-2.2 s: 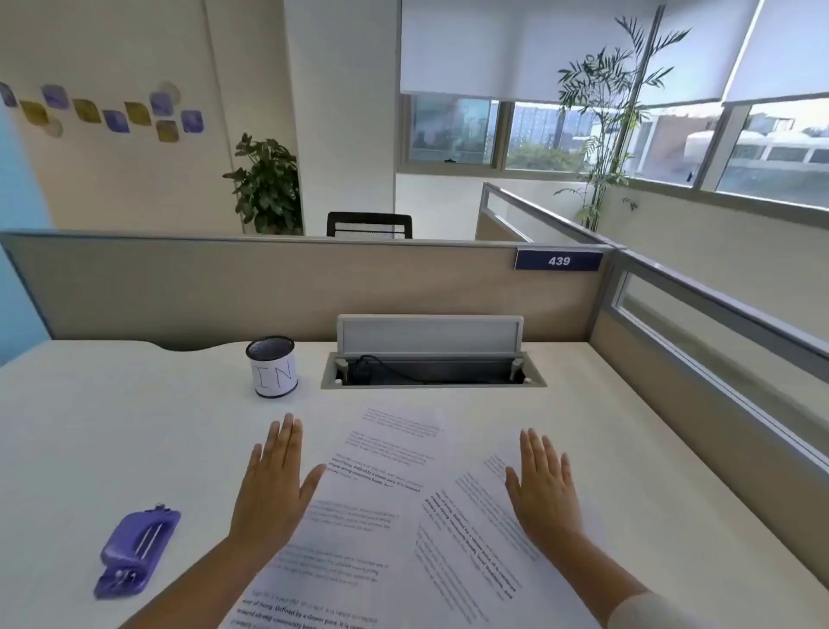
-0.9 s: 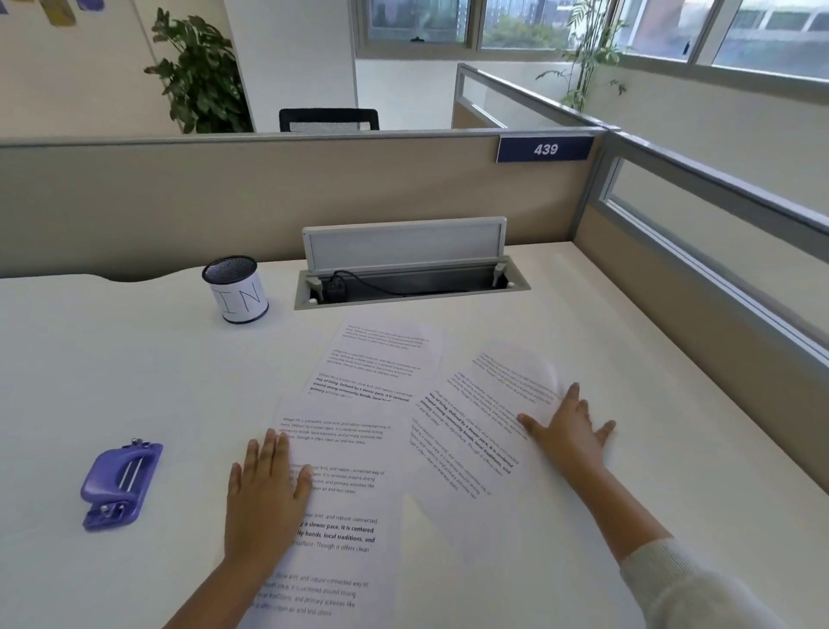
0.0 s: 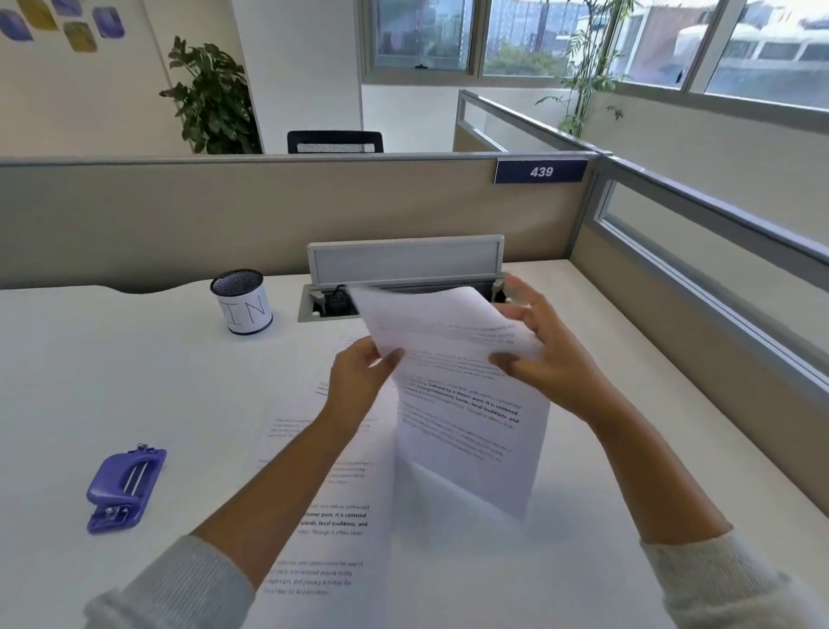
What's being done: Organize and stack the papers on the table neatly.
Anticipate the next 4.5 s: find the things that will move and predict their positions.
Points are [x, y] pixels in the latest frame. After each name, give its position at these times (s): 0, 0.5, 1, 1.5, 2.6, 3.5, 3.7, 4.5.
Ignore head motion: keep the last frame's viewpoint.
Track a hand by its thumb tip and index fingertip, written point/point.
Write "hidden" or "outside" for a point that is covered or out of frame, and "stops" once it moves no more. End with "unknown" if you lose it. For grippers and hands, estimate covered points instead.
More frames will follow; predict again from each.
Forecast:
printed paper sheet: [464, 389] [467, 322] [458, 363] [472, 392] [467, 426] hidden hidden hidden
printed paper sheet: [330, 499] [330, 499] [330, 499] [313, 506] [278, 441] [408, 434] [403, 381] [329, 399]
left hand: [402, 347]/[398, 342] [393, 318]/[401, 304] [385, 369]/[393, 363] [312, 479]/[274, 443] [198, 432]/[205, 422] [347, 405]/[344, 395] [333, 373]/[333, 369] [266, 415]/[270, 424]
right hand: [487, 358]/[505, 277] [525, 327]/[561, 273] [497, 392]/[508, 363] [522, 411]/[520, 393] [524, 448]/[511, 432] [455, 390]/[448, 390] [462, 369]/[457, 357] [442, 467]/[422, 433]

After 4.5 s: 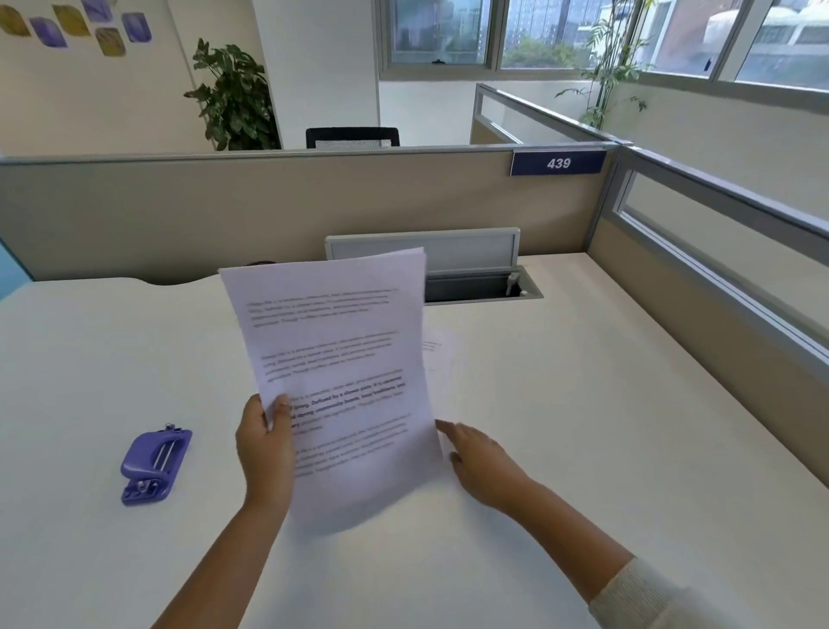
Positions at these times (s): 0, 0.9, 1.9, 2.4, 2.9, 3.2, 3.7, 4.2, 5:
printed paper sheet: [343, 376] [334, 438] [326, 442] [291, 510] hidden hidden hidden hidden hidden
printed paper sheet: [438, 370] [445, 397] [456, 366] [355, 452] [383, 426] [387, 348] [394, 364] [370, 337] [394, 393]
left hand: [284, 393]/[288, 403] [271, 446]/[274, 452] [272, 448]/[272, 449] [285, 435]/[288, 453] [315, 417]/[323, 420] [308, 370]/[318, 391] [323, 372]/[331, 359] [318, 369]/[330, 355] [285, 387]/[278, 367]
right hand: [453, 451]/[434, 418] [477, 427]/[520, 402] [487, 393]/[495, 384] [393, 462]/[410, 439] [455, 421]/[463, 399] [467, 367]/[456, 362] [445, 385]/[444, 373] [453, 426]/[448, 408] [494, 366]/[490, 355]

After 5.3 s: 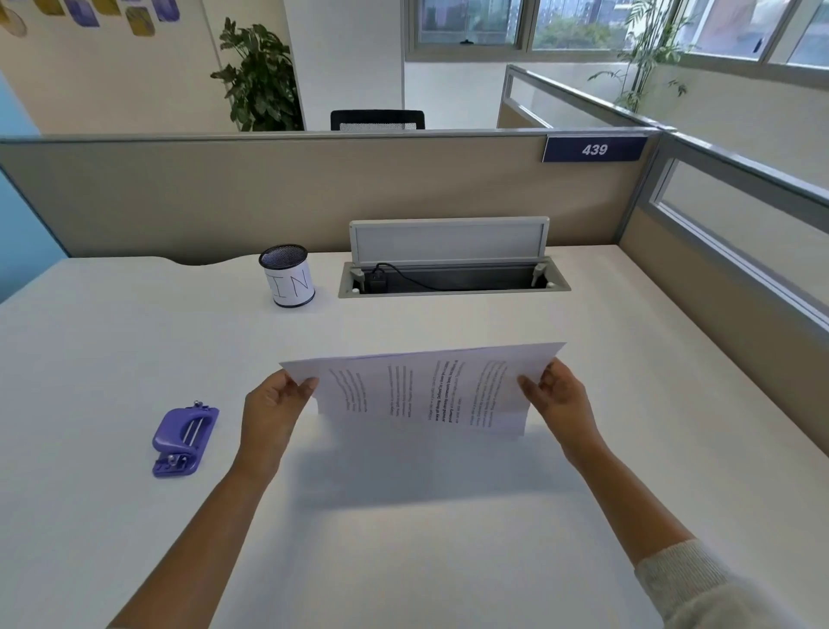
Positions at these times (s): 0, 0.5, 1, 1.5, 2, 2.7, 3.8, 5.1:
printed paper sheet: [422, 389] [428, 356] [459, 347] [433, 340] [422, 360] [388, 358] [422, 383] [459, 341]
left hand: [313, 377]/[317, 367] [324, 383]/[330, 377] [350, 412]/[351, 403] [363, 367]/[371, 364] [349, 371]/[358, 384] [340, 395]/[340, 390] [325, 395]/[325, 384] [350, 399]/[348, 386]
right hand: [519, 376]/[520, 364] [521, 383]/[533, 382] [504, 366]/[505, 344] [491, 344]/[484, 329] [487, 377]/[492, 358] [467, 420]/[470, 395] [519, 381]/[516, 361] [515, 358]/[512, 348]

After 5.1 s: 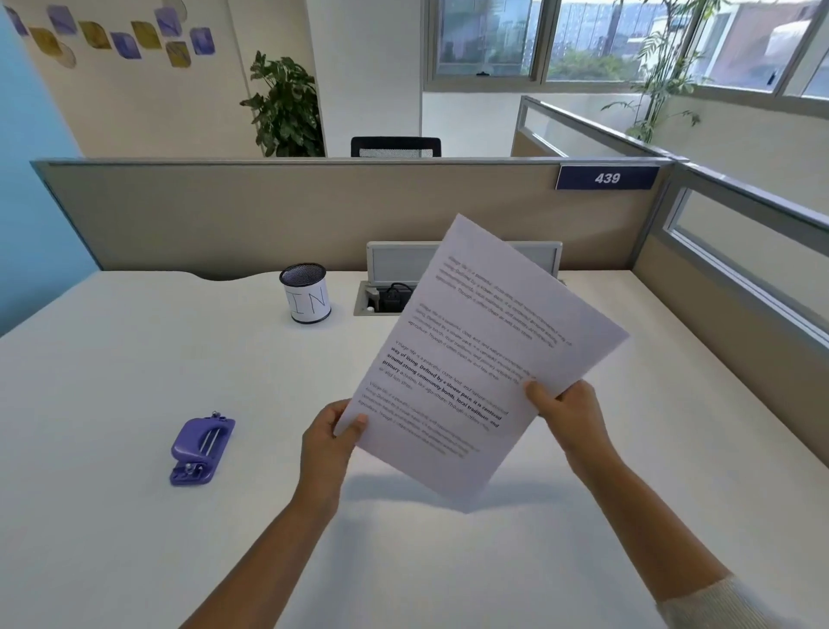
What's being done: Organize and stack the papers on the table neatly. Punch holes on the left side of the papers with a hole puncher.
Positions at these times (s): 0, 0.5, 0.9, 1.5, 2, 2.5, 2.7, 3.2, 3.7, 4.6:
printed paper sheet: [473, 361] [448, 387] [450, 368] [450, 384] [482, 432] [487, 433] [487, 434] [484, 431] [472, 436] [467, 443]
purple hole puncher: [201, 449] [201, 449] [201, 449] [201, 449] [211, 433] [225, 445] [264, 441] [370, 439] [384, 442] [383, 442]
left hand: [364, 414]/[362, 401] [375, 420]/[385, 417] [373, 412]/[384, 407] [353, 417]/[350, 402] [216, 424]/[204, 414] [217, 436]/[221, 444] [259, 430]/[258, 441] [367, 426]/[362, 431] [384, 426]/[378, 427] [379, 425]/[375, 429]
right hand: [527, 380]/[525, 369] [509, 398]/[497, 384] [512, 392]/[504, 377] [517, 390]/[507, 382] [537, 437]/[532, 425] [540, 434]/[537, 422] [540, 432]/[538, 421] [540, 432]/[537, 419] [525, 434]/[522, 422] [528, 436]/[524, 423]

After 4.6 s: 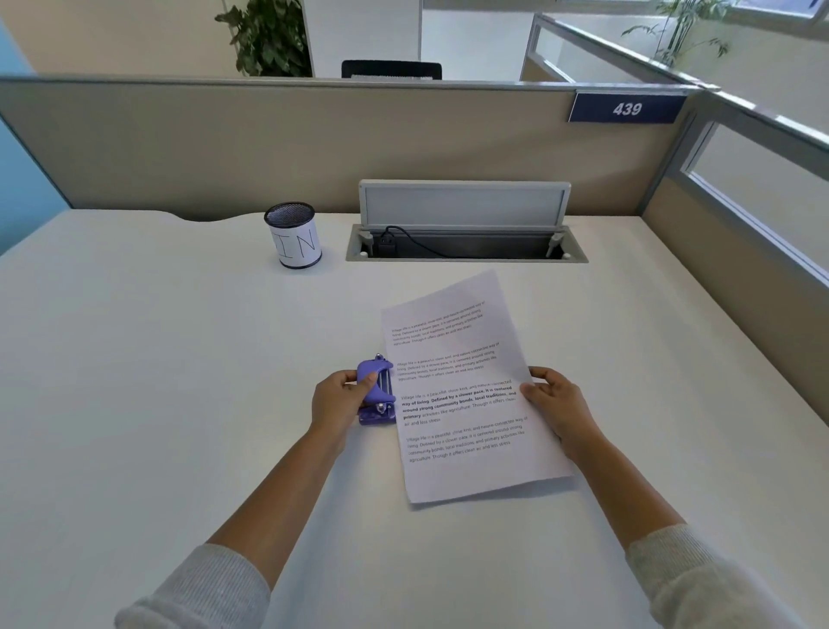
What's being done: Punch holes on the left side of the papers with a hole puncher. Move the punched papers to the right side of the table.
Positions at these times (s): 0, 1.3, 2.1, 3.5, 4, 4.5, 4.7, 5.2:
printed paper sheet: [462, 392] [448, 407] [454, 410] [465, 398] [502, 382] [503, 384] [510, 374] [512, 325]
purple hole puncher: [376, 390] [378, 394] [387, 395] [381, 390] [264, 383] [214, 402] stops
left hand: [372, 373]/[368, 377] [355, 339]/[345, 359] [369, 359]/[349, 360] [375, 379]/[369, 393] [250, 377]/[249, 392] [195, 393]/[198, 412] [182, 389]/[157, 386] [435, 354]/[440, 366]
right hand: [524, 386]/[521, 373] [504, 380]/[501, 383] [502, 382]/[498, 382] [524, 389]/[511, 388] [555, 385]/[546, 382] [555, 384]/[547, 382] [561, 382]/[549, 370] [577, 340]/[563, 320]

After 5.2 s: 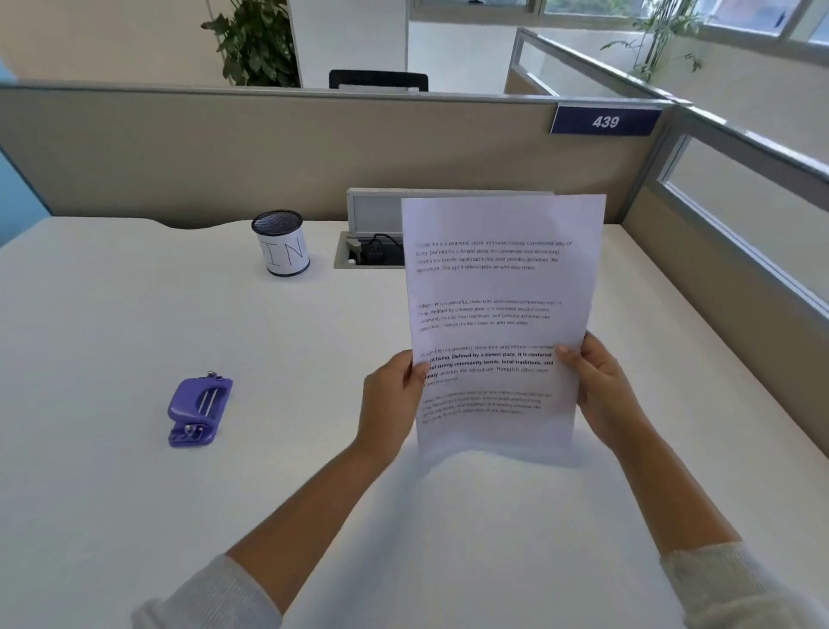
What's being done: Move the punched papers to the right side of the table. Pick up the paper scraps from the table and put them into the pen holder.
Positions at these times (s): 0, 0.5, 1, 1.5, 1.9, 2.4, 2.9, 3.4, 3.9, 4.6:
printed paper sheet: [497, 331] [508, 326] [487, 327] [548, 330] [634, 335] [661, 342] stops
left hand: [422, 360]/[427, 371] [429, 364]/[436, 363] [427, 383]/[433, 374] [509, 378]/[507, 362] [592, 373]/[589, 357] [641, 371]/[650, 361] [610, 366]/[569, 324] [461, 340]/[419, 303] [331, 363]/[291, 335] [307, 378]/[291, 354]
right hand: [559, 345]/[546, 326] [563, 353]/[549, 338] [559, 395]/[555, 373] [641, 377]/[627, 357] [729, 383]/[713, 365] [765, 385]/[747, 370] [702, 373]/[727, 354] [595, 346]/[634, 316] [474, 351]/[483, 316] [390, 423]/[390, 413]

